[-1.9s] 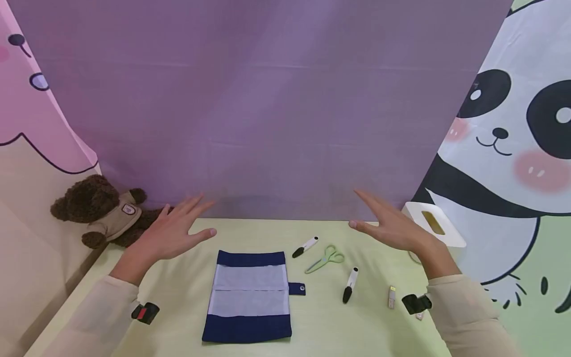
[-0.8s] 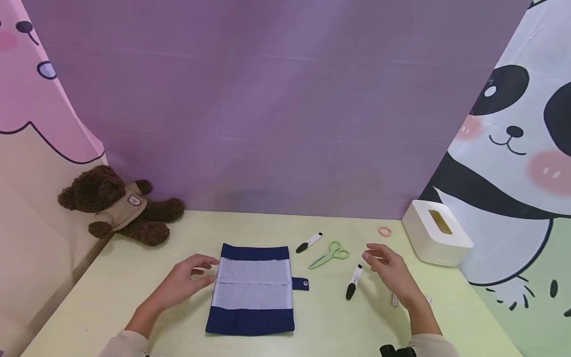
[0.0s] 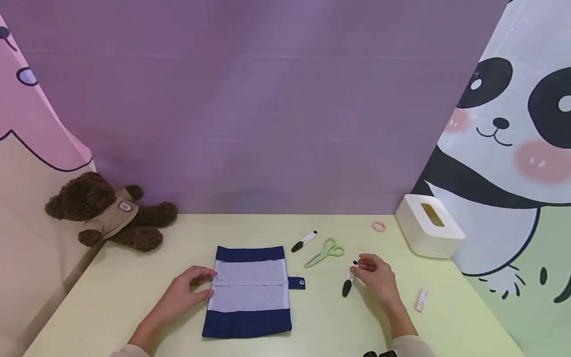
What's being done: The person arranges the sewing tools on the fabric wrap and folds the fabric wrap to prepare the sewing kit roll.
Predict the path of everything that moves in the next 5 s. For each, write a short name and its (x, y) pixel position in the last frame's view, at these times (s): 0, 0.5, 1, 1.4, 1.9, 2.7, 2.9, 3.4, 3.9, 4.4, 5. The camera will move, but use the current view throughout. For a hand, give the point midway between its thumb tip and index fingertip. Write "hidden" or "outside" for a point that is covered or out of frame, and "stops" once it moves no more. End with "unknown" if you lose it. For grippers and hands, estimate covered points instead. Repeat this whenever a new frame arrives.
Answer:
white thread snips with black cap: (350, 279) (349, 277) (349, 277) (347, 277) (347, 277) (347, 268) (335, 262) (289, 248) (251, 247) (231, 258) (226, 263)
right hand: (363, 260) (360, 261) (359, 261) (357, 263) (357, 263) (357, 251) (346, 245) (300, 232) (263, 231) (245, 240) (241, 245)

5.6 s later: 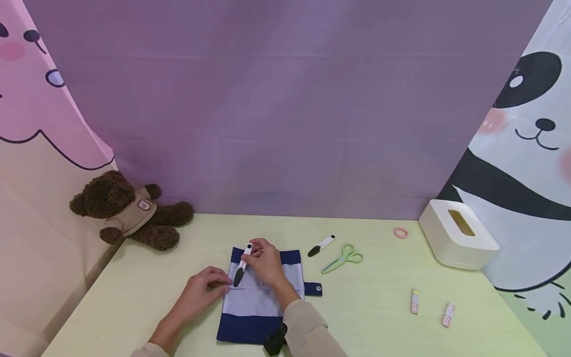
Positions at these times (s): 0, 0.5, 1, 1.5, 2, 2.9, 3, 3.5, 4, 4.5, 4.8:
white thread snips with black cap: (243, 265) (243, 264) (239, 271) (238, 280) (237, 287) (235, 291) stops
right hand: (258, 247) (259, 246) (255, 253) (253, 261) (251, 268) (251, 271) (251, 272) (273, 254) (347, 239) (370, 245) (367, 250)

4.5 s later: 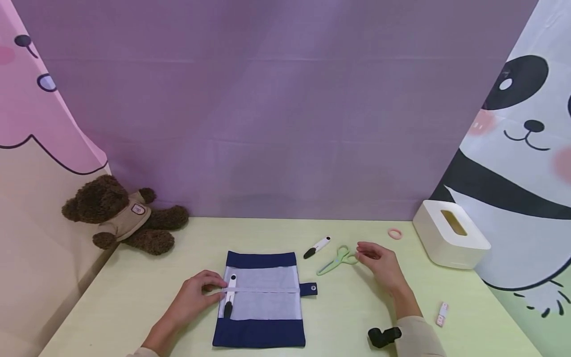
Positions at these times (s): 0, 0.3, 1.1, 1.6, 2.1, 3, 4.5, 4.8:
light green scissors: (339, 259) (339, 259) (340, 259) (344, 256) (345, 255) (284, 253) (252, 271) (251, 276)
right hand: (365, 246) (362, 250) (358, 255) (363, 252) (365, 245) (304, 236) (269, 252) (269, 256)

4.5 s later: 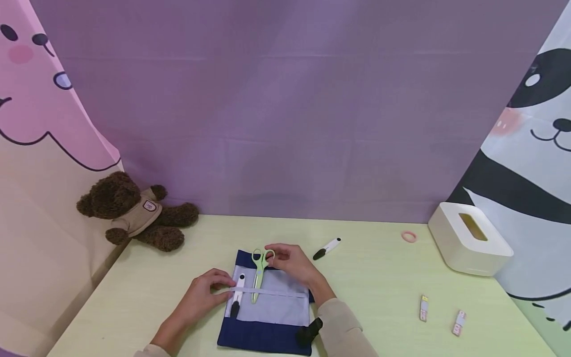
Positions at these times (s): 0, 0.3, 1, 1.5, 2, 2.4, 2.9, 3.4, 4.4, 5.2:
light green scissors: (260, 271) (259, 275) (257, 282) (256, 288) (255, 289) stops
right hand: (278, 252) (277, 256) (277, 263) (276, 268) (275, 270) (274, 273) (283, 260) (338, 233) (344, 240) (343, 241)

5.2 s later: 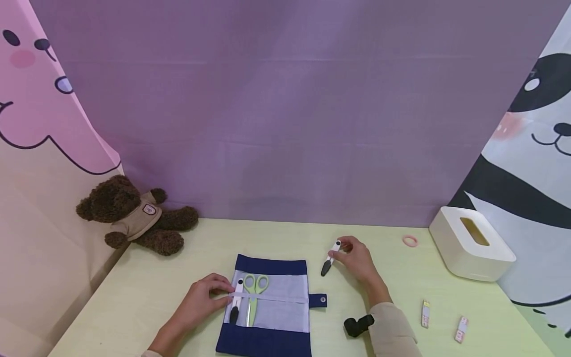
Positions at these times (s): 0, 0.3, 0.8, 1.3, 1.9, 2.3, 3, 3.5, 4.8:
white thread snips with black cap: (331, 258) (332, 255) (326, 254) (306, 256) (282, 268) (278, 272) (277, 274) (276, 276) (272, 288)
left hand: (247, 291) (247, 291) (247, 291) (247, 292) (247, 293) (247, 293) (256, 286) (277, 293) (278, 293)
right hand: (343, 244) (342, 241) (336, 238) (316, 239) (295, 248) (292, 253) (290, 256) (289, 259) (285, 267)

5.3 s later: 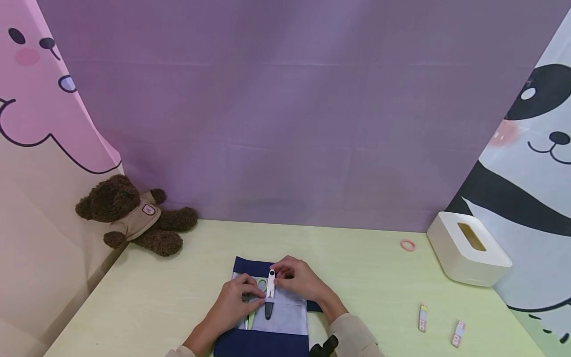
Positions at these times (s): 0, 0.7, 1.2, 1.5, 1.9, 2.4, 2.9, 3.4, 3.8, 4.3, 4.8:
white thread snips with black cap: (269, 295) (269, 304) stops
small pink and white packet: (459, 333) (459, 333) (459, 333) (459, 333) (459, 333) (459, 333) (459, 335) (460, 335) (445, 312) (361, 270) (292, 274)
left hand: (277, 295) (277, 294) (277, 294) (277, 295) (277, 296) (277, 296) (277, 296) (276, 296) (277, 296) (285, 294) (289, 297)
right hand: (283, 271) (283, 277) (283, 277) (293, 272) (369, 273) (449, 301) (464, 317) (464, 318) (452, 296) (371, 259) (306, 260)

